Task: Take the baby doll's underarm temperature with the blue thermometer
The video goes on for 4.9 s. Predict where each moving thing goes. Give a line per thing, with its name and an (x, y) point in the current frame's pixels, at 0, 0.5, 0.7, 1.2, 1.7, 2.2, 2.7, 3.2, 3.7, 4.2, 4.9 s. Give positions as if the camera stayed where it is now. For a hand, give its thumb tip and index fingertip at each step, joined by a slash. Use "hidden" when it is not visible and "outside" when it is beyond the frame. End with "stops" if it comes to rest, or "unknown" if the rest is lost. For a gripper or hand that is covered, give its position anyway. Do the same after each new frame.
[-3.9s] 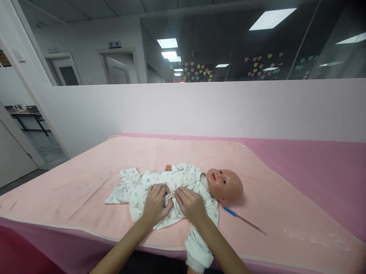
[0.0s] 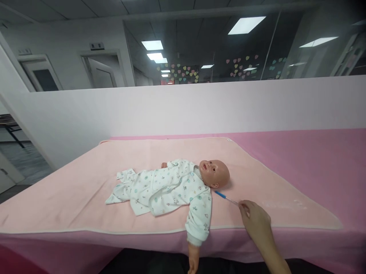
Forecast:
blue-capped glass thermometer: (230, 200) (232, 203) (231, 199) (256, 127) (254, 133) (212, 178) (228, 196) (224, 201) stops
right hand: (241, 206)/(239, 206) (237, 201)/(235, 202) (228, 198)/(225, 205) (232, 131)/(220, 145) (228, 128)/(214, 151) (206, 169)/(199, 179) (227, 185)/(224, 191) (213, 180)/(210, 176) (192, 179)/(186, 173) (194, 175)/(192, 168) (190, 180)/(184, 174)

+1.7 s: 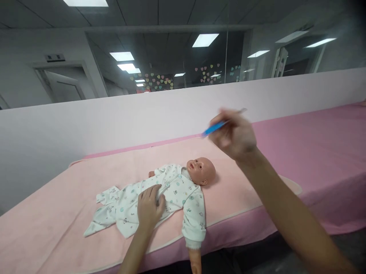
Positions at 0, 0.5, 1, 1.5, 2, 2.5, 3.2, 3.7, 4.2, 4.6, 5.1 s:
blue-capped glass thermometer: (224, 123) (199, 173) (218, 189) (216, 195) stops
left hand: (162, 194)/(163, 185) (153, 198)/(155, 196) (171, 177)/(173, 172) (179, 178)/(182, 176) (179, 180)/(180, 176) (179, 181)/(181, 179) (169, 190)/(171, 188) (166, 187)/(168, 185) (167, 188)/(168, 186) (168, 190)/(170, 189) (156, 198)/(159, 193)
right hand: (204, 124)/(196, 147) (193, 167)/(189, 178) (216, 179)/(214, 185) (202, 177)/(199, 174) (183, 181)/(176, 177) (184, 177)/(181, 170) (180, 183)/(173, 178) (171, 187)/(165, 185) (171, 187)/(168, 187) (172, 187)/(169, 188) (175, 186)/(173, 188)

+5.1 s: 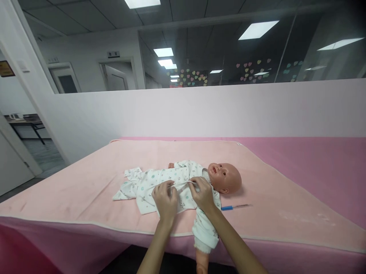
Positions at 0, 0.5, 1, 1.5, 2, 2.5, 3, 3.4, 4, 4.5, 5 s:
blue-capped glass thermometer: (237, 206) (237, 206) (237, 206) (237, 206) (237, 206) (239, 210) (198, 169) hidden hidden hidden hidden
left hand: (172, 188)/(175, 185) (170, 188)/(174, 187) (175, 188)/(176, 188) (165, 189)/(168, 184) (199, 175)/(201, 173) unknown
right hand: (192, 183)/(190, 184) (191, 183)/(190, 184) (191, 183)/(190, 184) (193, 180)/(191, 182) (244, 199)/(237, 194) (255, 210)/(248, 210) (210, 170)/(206, 176) (184, 162)/(186, 157) (199, 159)/(195, 160) (212, 193)/(203, 191) (217, 177)/(209, 173)

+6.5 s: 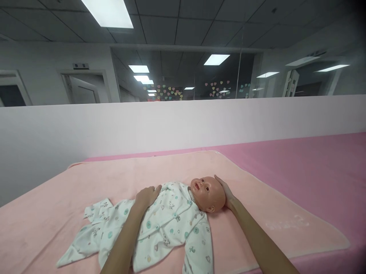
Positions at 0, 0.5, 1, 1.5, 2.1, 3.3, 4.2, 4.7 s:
blue-capped glass thermometer: hidden hidden hidden hidden hidden hidden (195, 191) (232, 228)
white patterned baby shirt: (160, 220) (160, 220) (160, 220) (160, 220) (161, 219) (148, 225) (148, 223) (153, 220)
left hand: (161, 186)/(157, 196) (162, 185)/(157, 196) (162, 185)/(157, 195) (162, 185)/(157, 195) (172, 179)/(179, 182) (168, 181)/(167, 186) (186, 197)/(188, 199) (186, 198)/(189, 196)
right hand: (214, 177)/(203, 181) (213, 177)/(202, 182) (214, 177)/(202, 182) (213, 176)/(203, 181) (213, 176)/(202, 181) (174, 189)/(174, 185) (214, 194)/(210, 191) (244, 226)/(243, 229)

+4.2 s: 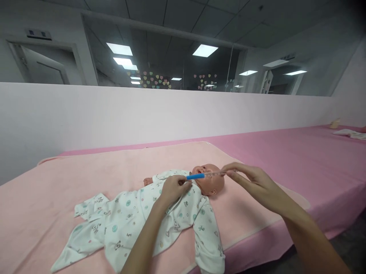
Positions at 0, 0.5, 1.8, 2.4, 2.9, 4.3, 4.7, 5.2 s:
blue-capped glass thermometer: (207, 174) (230, 206) (233, 206) stops
white patterned baby shirt: (157, 212) (160, 209) (162, 209) stops
left hand: (190, 183)/(192, 185) (189, 184)/(192, 182) (189, 183)/(192, 180) (186, 185)/(193, 179) (186, 183)/(189, 178) (185, 193)/(191, 178) (175, 187)/(177, 180) (180, 188)/(182, 186)
right hand: (228, 175)/(220, 173) (240, 203)/(238, 206) (192, 185)/(189, 182) (192, 187)/(189, 181) (194, 185)/(189, 184) (194, 184)/(193, 182) (197, 185)/(193, 182) (186, 193)/(181, 190)

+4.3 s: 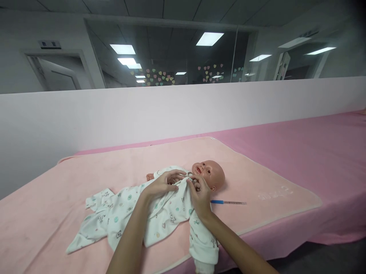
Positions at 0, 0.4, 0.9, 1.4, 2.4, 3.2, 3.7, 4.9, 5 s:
left hand: (180, 190)/(187, 175) (172, 183)/(175, 177) (175, 184)/(178, 183) (173, 184)/(177, 180) (174, 186)/(178, 184) (173, 191)/(179, 187) (173, 190)/(175, 190) stops
right hand: (190, 181)/(190, 179) (193, 182)/(189, 179) (182, 189)/(178, 187) (180, 188)/(176, 187) stops

